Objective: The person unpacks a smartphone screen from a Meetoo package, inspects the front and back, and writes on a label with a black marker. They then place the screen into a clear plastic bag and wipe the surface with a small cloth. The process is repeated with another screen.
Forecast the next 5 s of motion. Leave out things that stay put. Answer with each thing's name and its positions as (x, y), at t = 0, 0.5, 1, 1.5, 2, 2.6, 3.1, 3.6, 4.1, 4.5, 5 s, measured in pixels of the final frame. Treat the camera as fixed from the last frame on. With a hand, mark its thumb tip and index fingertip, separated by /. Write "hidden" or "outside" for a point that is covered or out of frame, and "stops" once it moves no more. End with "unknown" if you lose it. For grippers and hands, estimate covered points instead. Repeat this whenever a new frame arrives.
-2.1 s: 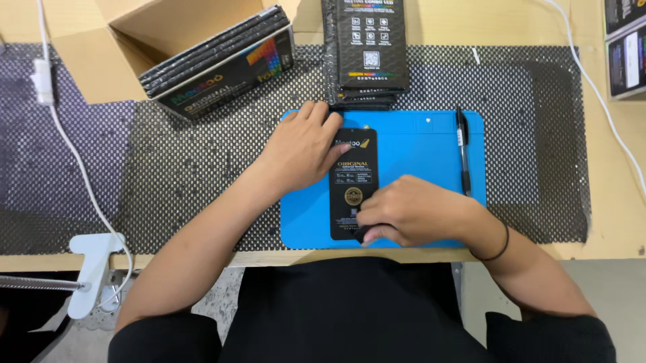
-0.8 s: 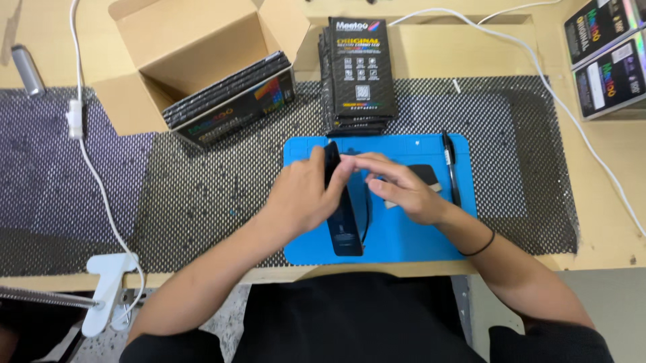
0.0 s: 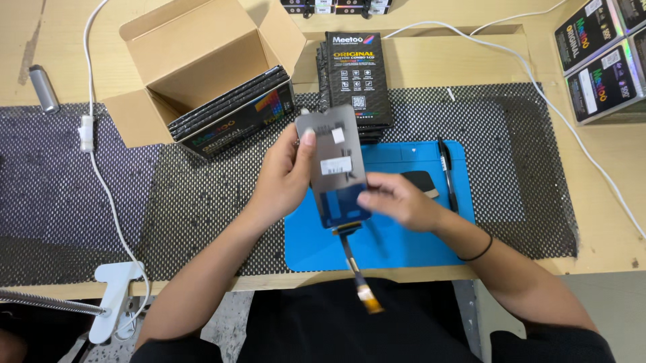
smartphone screen with flex cable: (334, 166) (382, 128) (383, 127) (385, 128) (384, 130) (426, 97) (448, 84) (400, 111) (398, 111) (383, 120) (351, 188)
left hand: (311, 128)/(327, 132) (383, 207)/(376, 183) (376, 207)/(384, 198) (365, 205)/(387, 210) (377, 205)/(378, 196) (379, 218)/(391, 201) (399, 256)/(406, 244) (392, 290)/(393, 277) (390, 290)/(393, 276) (382, 218)/(399, 216) (363, 213)/(378, 218)
right hand: (355, 196)/(338, 190) (388, 177)/(380, 176) (390, 171)/(381, 176) (394, 170)/(383, 174) (381, 175)/(373, 177) (432, 154)/(424, 153) (446, 121)/(439, 132) (406, 151)/(399, 157) (402, 153)/(396, 158) (391, 163)/(389, 171) (383, 194)/(375, 219)

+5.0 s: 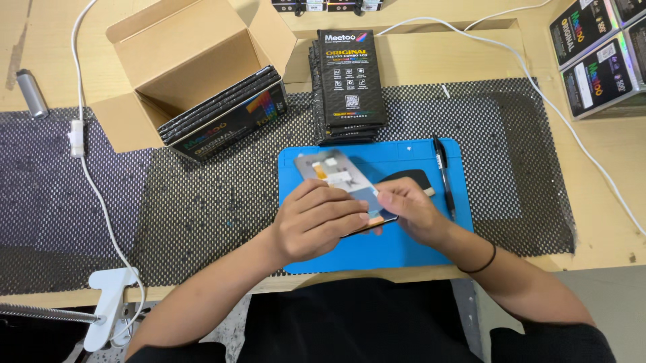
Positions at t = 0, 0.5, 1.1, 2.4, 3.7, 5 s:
smartphone screen with flex cable: (345, 189) (342, 193) (379, 174) (353, 192) (336, 216) (336, 215)
black marker pen: (444, 175) (444, 175) hidden (464, 158) (388, 189) (387, 190)
left hand: (356, 216)/(372, 220) (362, 223)/(359, 225) (390, 259)/(393, 234) (346, 172)/(343, 160) (326, 188)/(317, 187) (324, 189)/(315, 186)
right hand: (377, 194)/(370, 219) (372, 200)/(365, 228) (401, 164)/(395, 119) (464, 183)/(464, 187) (342, 190)/(358, 200) (340, 189)/(357, 200)

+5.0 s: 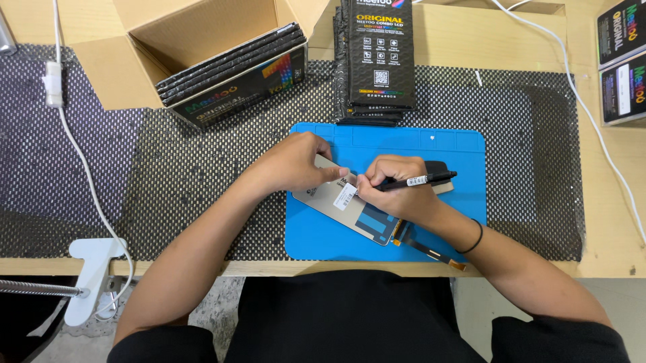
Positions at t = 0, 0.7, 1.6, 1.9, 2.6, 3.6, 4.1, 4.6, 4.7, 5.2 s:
smartphone screen with flex cable: (348, 202) (348, 202) (355, 195) (367, 201) (408, 164) (420, 125) (525, 73) (504, 80) (505, 80) (482, 92)
black marker pen: (411, 182) (412, 183) (406, 152) (410, 163) (422, 194) stops
black Meetoo bubble pouch: (382, 50) (382, 50) (382, 50) (382, 50) (382, 50) (357, 108) (380, 146) (388, 163) (389, 164) (385, 157)
left hand: (339, 172)/(328, 168) (340, 171)/(329, 167) (339, 160)/(355, 146) (357, 145)/(371, 132) (356, 144)/(376, 88) (352, 166)/(343, 91) (390, 188)/(355, 103) (384, 199)/(383, 117) (383, 194)/(386, 117) (382, 181)/(380, 114)
right hand: (357, 174)/(374, 188) (356, 172)/(374, 187) (388, 175)/(402, 158) (387, 166)/(375, 160) (421, 138)/(410, 132) (450, 121)/(476, 75) (556, 90)/(611, 63) (539, 97)/(606, 70) (538, 99)/(604, 72) (513, 107)/(579, 74)

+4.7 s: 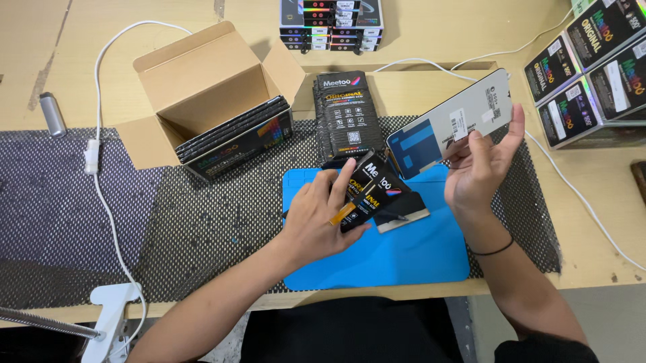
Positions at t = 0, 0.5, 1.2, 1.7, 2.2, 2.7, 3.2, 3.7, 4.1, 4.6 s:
smartphone screen with flex cable: (450, 124) (433, 134) hidden hidden hidden hidden hidden hidden hidden hidden
black scraper with pale felt edge: (403, 212) (403, 212) (403, 212) (403, 212) (384, 218) (392, 217) (402, 216) stops
black marker pen: (392, 217) (392, 217) (392, 217) (392, 217) (392, 217) (369, 208) (408, 163) hidden hidden hidden
black Meetoo bubble pouch: (363, 196) (358, 190) (350, 191) (202, 97) (254, 111) (228, 121) stops
black Meetoo bubble pouch: (348, 113) (348, 113) (348, 113) (348, 113) (348, 113) (348, 113) (348, 113) (348, 113) (362, 119) (358, 127)
left hand: (364, 223)/(354, 158) (362, 212)/(348, 156) (338, 187)/(342, 162) (186, 129)/(194, 88) (238, 127)/(243, 104) (354, 209)/(357, 193) (340, 182)/(336, 177) (338, 179)/(334, 176) (333, 174)/(329, 174) (340, 178)/(317, 134)
right hand: (477, 135)/(521, 111) (459, 143)/(500, 114) (389, 177)/(392, 155) (393, 167)/(390, 151) (364, 195)/(358, 189) (360, 210)/(364, 205) (411, 175)/(407, 161) (377, 164)/(374, 136) (387, 153)/(392, 138) (378, 182)/(380, 148)

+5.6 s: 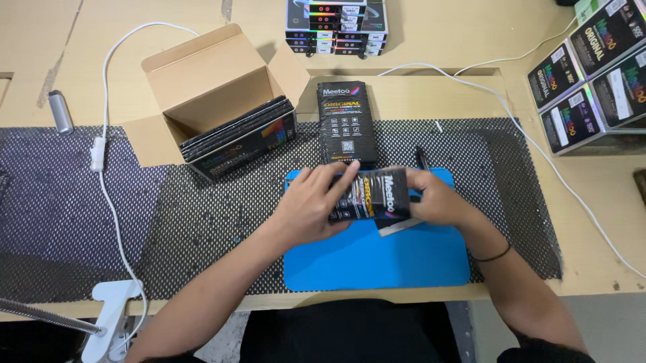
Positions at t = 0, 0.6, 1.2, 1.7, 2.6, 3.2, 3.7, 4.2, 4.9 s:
smartphone screen with flex cable: hidden (466, 128) (410, 172) (401, 179) (371, 178) (382, 149) stops
black Meetoo bubble pouch: (358, 195) (340, 157) (336, 136) (335, 134) (335, 120) stops
left hand: (348, 219)/(358, 166) (345, 198)/(319, 148) (343, 188)/(329, 158) (322, 183)/(321, 176) (368, 206)/(369, 181) (377, 223)/(380, 216) (371, 215)/(377, 211) (360, 215)/(373, 218) (357, 214)/(364, 238)
right hand: (386, 205)/(378, 188) (504, 127)/(480, 118) (432, 147)/(421, 156) (418, 153)/(411, 165) (380, 189)/(377, 188) (388, 207)/(382, 203) stops

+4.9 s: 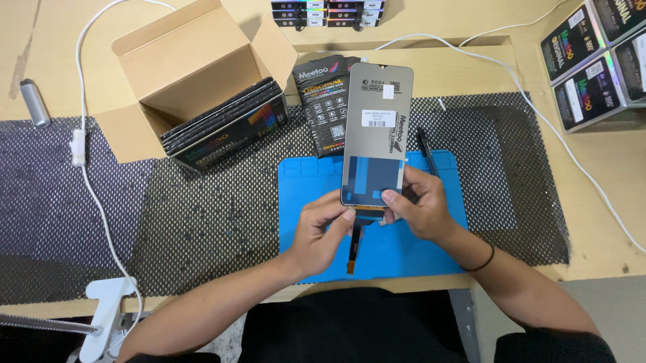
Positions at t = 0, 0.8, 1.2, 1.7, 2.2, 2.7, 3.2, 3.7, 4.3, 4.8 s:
smartphone screen with flex cable: (378, 135) (379, 135) (388, 125) (429, 96) (413, 103) (379, 127) (378, 128) (384, 123) (392, 126) (378, 134)
left hand: (353, 208)/(361, 233) (367, 208)/(366, 198) (358, 204)/(371, 192) (373, 225)/(377, 192) (385, 257)/(387, 253) (389, 276)/(385, 267) (385, 275)/(379, 263) (379, 280)/(379, 261) (361, 213)/(350, 237) (377, 212)/(378, 212)
right hand: (385, 194)/(378, 191) (373, 198)/(369, 192) (385, 183)/(375, 178) (427, 143)/(420, 149) (422, 143)/(414, 150) (390, 165)/(383, 170) (389, 166)/(379, 172) (393, 164)/(385, 169) (394, 183)/(390, 189) (382, 189)/(377, 191)

